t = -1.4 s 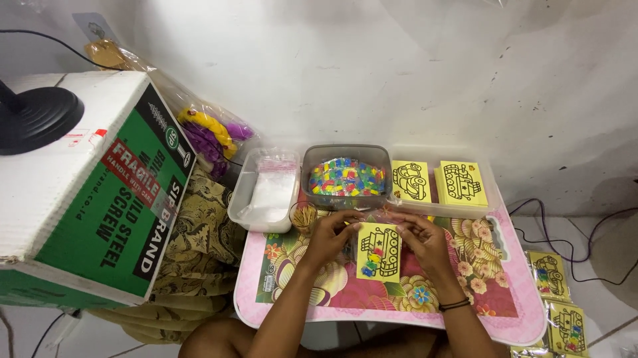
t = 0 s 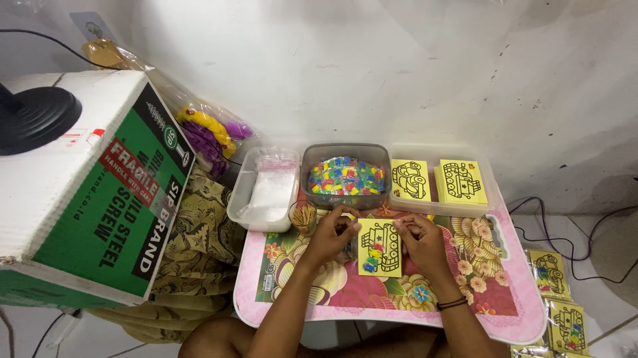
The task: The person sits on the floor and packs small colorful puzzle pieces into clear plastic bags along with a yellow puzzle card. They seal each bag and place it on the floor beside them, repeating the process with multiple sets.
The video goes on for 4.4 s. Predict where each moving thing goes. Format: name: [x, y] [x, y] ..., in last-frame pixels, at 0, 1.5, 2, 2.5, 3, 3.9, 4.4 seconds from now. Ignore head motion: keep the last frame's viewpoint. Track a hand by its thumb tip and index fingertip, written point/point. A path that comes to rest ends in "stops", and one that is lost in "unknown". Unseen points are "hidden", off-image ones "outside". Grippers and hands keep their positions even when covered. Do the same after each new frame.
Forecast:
bagged yellow card with colorful pieces: [379, 249] [395, 254] [520, 281] [558, 257] [524, 265] [520, 265] [562, 266]
left hand: [358, 225]/[358, 217] [350, 225]/[355, 218] [358, 225]/[361, 221] [346, 233]/[347, 229] [344, 232]/[343, 230] [349, 233]/[349, 230] [360, 231]/[362, 229]
right hand: [396, 223]/[394, 224] [417, 248]/[407, 238] [542, 276]/[529, 266] [580, 258]/[576, 250] [536, 264]/[532, 256] [518, 278]/[511, 263] [601, 246]/[593, 237]

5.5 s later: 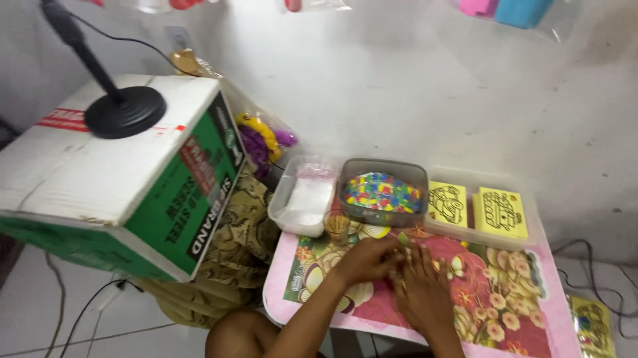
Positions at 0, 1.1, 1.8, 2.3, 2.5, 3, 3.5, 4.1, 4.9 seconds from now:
clear plastic bag: hidden [316, 193] [411, 251] [420, 269] [419, 266] [412, 279] [408, 271] [407, 268] [411, 273]
left hand: [397, 261]/[400, 255] [311, 200]/[310, 193] [394, 229]/[407, 209] [404, 267]/[416, 239] [404, 265]/[405, 232] [408, 265]/[412, 268] [411, 266]/[407, 264] [404, 263]/[407, 258] [411, 277]/[411, 272]
right hand: [392, 277]/[406, 249] [397, 280]/[409, 250] [428, 278]/[422, 258] [454, 269]/[438, 268] [443, 270]/[439, 262] [432, 270]/[431, 265] [433, 269]/[432, 263] [443, 272]/[437, 264] [444, 264]/[435, 266]

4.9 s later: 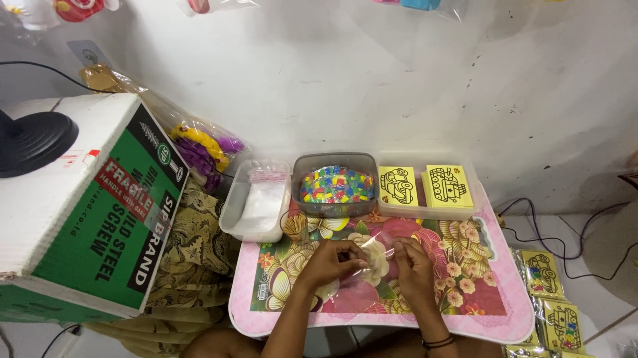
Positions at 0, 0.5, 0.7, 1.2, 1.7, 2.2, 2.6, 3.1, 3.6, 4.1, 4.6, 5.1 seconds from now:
yellow tank picture card: [449, 185] [449, 185] [449, 185] [441, 186] [434, 187] [440, 204] [425, 234] [424, 238] [415, 241] [400, 253] [381, 261] [375, 265]
left hand: [367, 267]/[366, 261] [362, 262]/[358, 253] [363, 263]/[358, 251] [362, 263]/[357, 253] [361, 262]/[358, 252] [362, 262]/[358, 252] [361, 261]/[356, 255] [361, 263]/[356, 256] stops
right hand: [396, 247]/[389, 250] [420, 233]/[419, 226] [447, 192]/[442, 183] [433, 194]/[447, 190] [439, 193]/[444, 200] [464, 194]/[453, 192] [436, 244]/[455, 223] [439, 252]/[452, 245] [435, 255]/[448, 244] [420, 255]/[427, 242] [402, 258]/[403, 246] [396, 263]/[395, 246]

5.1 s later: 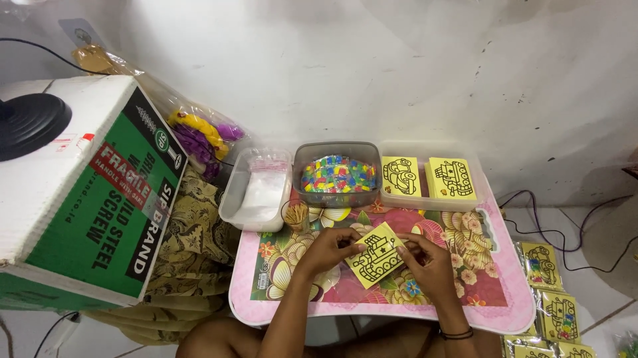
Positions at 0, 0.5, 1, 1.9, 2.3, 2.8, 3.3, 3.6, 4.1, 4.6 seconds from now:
clear plastic bag: [370, 259] [372, 260] [374, 260] [376, 252] [386, 234] [386, 233] [386, 236] [384, 236] stops
yellow tank picture card: [377, 255] [377, 257] [378, 258] [378, 253] [389, 233] [384, 232] [381, 235] [378, 235] [371, 239] [369, 236]
left hand: [363, 251]/[363, 248] [364, 250]/[365, 249] [361, 246]/[364, 247] [357, 234]/[363, 234] [358, 241]/[362, 238] [357, 239]/[359, 236] [358, 243]/[359, 233] [358, 243]/[360, 231] [358, 245]/[359, 237] [354, 235]/[355, 236]
right hand: [399, 253]/[397, 236] [403, 248]/[398, 238] [402, 251]/[398, 239] [402, 251]/[404, 237] [418, 242]/[423, 232] [412, 243]/[414, 234] [408, 245]/[411, 238] [407, 246]/[407, 240] [401, 253]/[400, 242] [423, 239]/[417, 234]

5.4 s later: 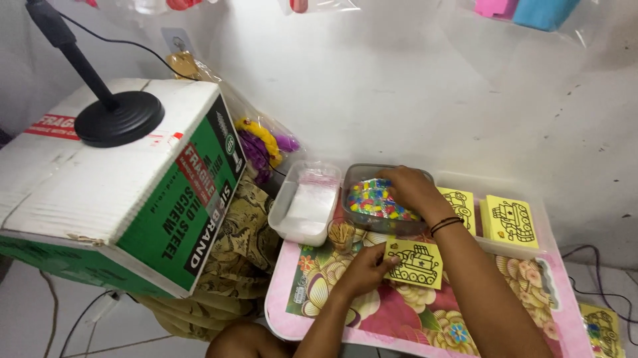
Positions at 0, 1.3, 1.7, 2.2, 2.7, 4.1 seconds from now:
clear plastic bag: [419, 265] [425, 268] [427, 269] [425, 270] [427, 270] [427, 282]
yellow tank picture card: [414, 264] [415, 264] [414, 265] [414, 268] [416, 268] [417, 279]
small packet of colorful pieces: [384, 191] [452, 222] [495, 274] [461, 271] [434, 261] [410, 262]
left hand: [396, 261]/[398, 261] [399, 262]/[399, 262] [396, 264]/[400, 261] [399, 263]/[401, 263] [399, 265]/[400, 265] [399, 269]/[401, 275]
right hand: [395, 190]/[381, 178] [471, 227]/[458, 221] [502, 276]/[503, 262] [470, 275]/[472, 262] [444, 269]/[464, 247] [427, 269]/[428, 267]

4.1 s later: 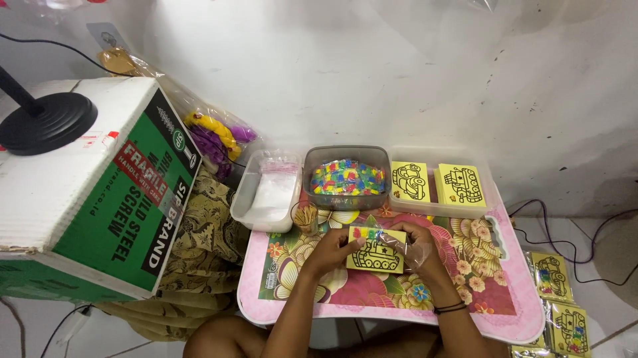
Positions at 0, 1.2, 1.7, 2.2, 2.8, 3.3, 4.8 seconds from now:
clear plastic bag: [386, 251] [391, 232] [387, 231] [388, 232] [379, 228] [379, 237] [377, 243]
yellow tank picture card: [377, 250] [383, 231] [378, 230] [379, 231] [371, 227] [369, 237] [368, 241]
small packet of colorful pieces: [369, 235] hidden [367, 220] [368, 221] [362, 223] [360, 224] [366, 236]
thin wooden stick: hidden hidden hidden [301, 222] [322, 250] [466, 237] hidden
left hand: [360, 243]/[362, 248] [341, 242]/[353, 239] [337, 241]/[347, 239] [344, 237]/[351, 237] [354, 234]/[358, 237] [350, 230]/[356, 235] [359, 243]/[360, 234]
right hand: [383, 239]/[386, 236] [326, 241]/[318, 223] [309, 231]/[304, 223] [308, 229]/[305, 225] [330, 254]/[328, 251] [465, 241]/[469, 238] [385, 252]/[386, 242]

